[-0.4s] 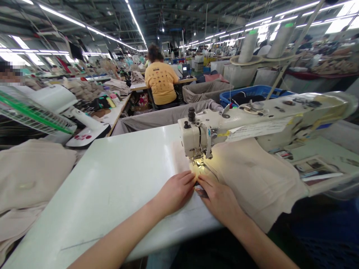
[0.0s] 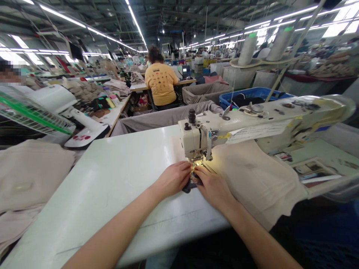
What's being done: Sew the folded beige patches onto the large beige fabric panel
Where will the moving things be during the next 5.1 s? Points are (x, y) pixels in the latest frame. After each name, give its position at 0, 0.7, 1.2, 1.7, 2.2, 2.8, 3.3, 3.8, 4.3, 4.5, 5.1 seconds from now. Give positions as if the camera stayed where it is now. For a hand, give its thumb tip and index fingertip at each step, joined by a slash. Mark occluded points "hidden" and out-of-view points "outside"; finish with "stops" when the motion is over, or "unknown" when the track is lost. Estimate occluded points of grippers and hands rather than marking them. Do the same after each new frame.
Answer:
folded beige fabric patch: (182, 155) (181, 153) (171, 184) (171, 183) (169, 168) (168, 166) (168, 165) (167, 191) (181, 187) (181, 187) (170, 184)
left hand: (191, 175)/(195, 175) (189, 173)/(195, 168) (200, 199)/(199, 187) (197, 200)/(200, 187) (194, 178)/(195, 173) (191, 175)/(194, 165) (192, 173)/(194, 166) (178, 181)/(190, 179) (163, 177)/(158, 178) (162, 179)/(159, 179) (195, 183)/(196, 174)
right hand: (198, 180)/(192, 173) (200, 185)/(195, 178) (205, 189)/(199, 181) (203, 192)/(198, 188) (198, 177)/(197, 174) (199, 187)/(196, 181) (200, 187)/(197, 182) (205, 185)/(200, 181) (216, 197)/(200, 190) (217, 201)/(202, 196) (212, 194)/(197, 188)

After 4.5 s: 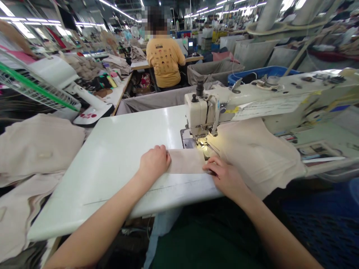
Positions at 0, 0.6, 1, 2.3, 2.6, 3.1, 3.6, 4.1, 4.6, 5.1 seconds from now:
folded beige fabric patch: (184, 161) (173, 158) (174, 155) (173, 147) (173, 139) (172, 139) (170, 140) (189, 176) (200, 178) (200, 176)
left hand: (166, 153)/(163, 154) (196, 158)/(198, 151) (196, 155)/(199, 148) (197, 161)/(197, 160) (194, 150)/(195, 151) (193, 149)/(197, 144) (192, 149)/(195, 141) (186, 152)/(191, 151) (191, 156)/(197, 149) (190, 154)/(196, 148)
right hand: (216, 173)/(203, 169) (212, 168)/(198, 163) (212, 166)/(199, 161) (208, 161)/(197, 155) (204, 154)/(195, 150) (207, 161)/(198, 154) (208, 161)/(198, 154) (205, 161)/(198, 155) stops

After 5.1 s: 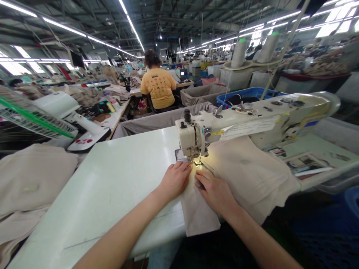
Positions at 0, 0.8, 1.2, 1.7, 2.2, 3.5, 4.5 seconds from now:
folded beige fabric patch: (197, 200) (191, 179) (190, 179) (189, 178) (181, 181) (214, 178) (182, 185)
small dark thread snips: hidden hidden hidden hidden hidden (224, 218) (218, 191)
left hand: (187, 176)/(192, 169) (190, 178)/(194, 174) (189, 179)/(194, 173) (191, 182)/(194, 173) (187, 205)/(190, 184) (220, 202)/(226, 196) (164, 187)/(168, 191)
right hand: (199, 183)/(193, 179) (200, 179)/(194, 176) (208, 188)/(202, 183) (208, 188)/(201, 183) (209, 188)/(201, 182) (223, 209)/(218, 209) (205, 186)/(213, 185)

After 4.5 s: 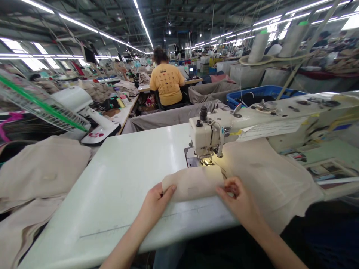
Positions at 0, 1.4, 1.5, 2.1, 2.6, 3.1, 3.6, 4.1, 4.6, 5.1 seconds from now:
folded beige fabric patch: (193, 184) (195, 192) (195, 192) (195, 192) (192, 190) (192, 190) (192, 190) (190, 181) (195, 164) (195, 165)
small dark thread snips: (231, 194) (228, 195) (228, 195) (227, 195) (228, 190) (226, 188) (224, 188) (212, 193) (209, 190) (209, 189)
left hand: (175, 185)/(178, 189) (169, 195)/(175, 191) (169, 194)/(175, 190) (170, 193)/(176, 191) (171, 190)/(175, 191) (171, 190)/(175, 190) (172, 190)/(174, 189) (173, 173)/(174, 176) (196, 159)/(197, 152) (197, 160)/(198, 152)
right hand: (217, 187)/(224, 186) (214, 192)/(214, 192) (214, 192)/(214, 192) (214, 193)/(214, 193) (217, 185)/(214, 187) (217, 184)/(215, 187) (217, 185)/(214, 187) (211, 190)/(208, 188) (207, 187)/(204, 182) (206, 186)/(205, 183)

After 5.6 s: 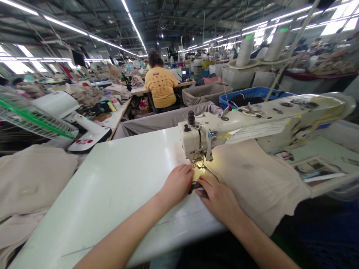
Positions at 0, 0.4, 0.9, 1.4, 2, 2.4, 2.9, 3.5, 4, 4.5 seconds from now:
folded beige fabric patch: (187, 166) (184, 158) (182, 155) (173, 186) (172, 183) (170, 167) (170, 167) (170, 166) (167, 179) (165, 204)
small dark thread snips: (202, 192) (204, 193) (207, 195) (210, 196) (204, 192) hidden hidden hidden hidden hidden
left hand: (191, 177)/(194, 176) (193, 181)/(197, 181) (190, 174)/(196, 168) (201, 203)/(202, 192) (199, 196)/(202, 185) (194, 176)/(196, 173) (192, 176)/(195, 167) (192, 176)/(197, 169) (192, 189)/(195, 176) (175, 184)/(183, 183)
right hand: (200, 190)/(197, 184) (199, 184)/(194, 176) (200, 187)/(196, 178) (207, 193)/(201, 184) (202, 189)/(199, 185) (198, 179)/(196, 176) (201, 189)/(197, 182) (201, 189)/(197, 182) (207, 188)/(203, 181) (213, 190)/(204, 182)

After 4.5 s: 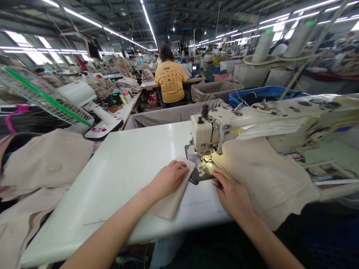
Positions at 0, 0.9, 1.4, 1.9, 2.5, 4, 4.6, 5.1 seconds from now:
folded beige fabric patch: (172, 190) (180, 180) (180, 172) (179, 171) (179, 161) (175, 164) (202, 194) (200, 177)
left hand: (183, 173)/(189, 173) (204, 179)/(207, 170) (204, 173)/(206, 164) (204, 174)/(205, 165) (202, 175)/(203, 174) (197, 169)/(198, 163) (203, 188)/(208, 179) (200, 169)/(202, 165)
right hand: (219, 182)/(211, 174) (220, 191)/(204, 182) (218, 184)/(205, 178) (215, 182)/(204, 176) (212, 175)/(202, 170) (213, 180)/(205, 172) (216, 190)/(206, 185) (210, 172)/(204, 170)

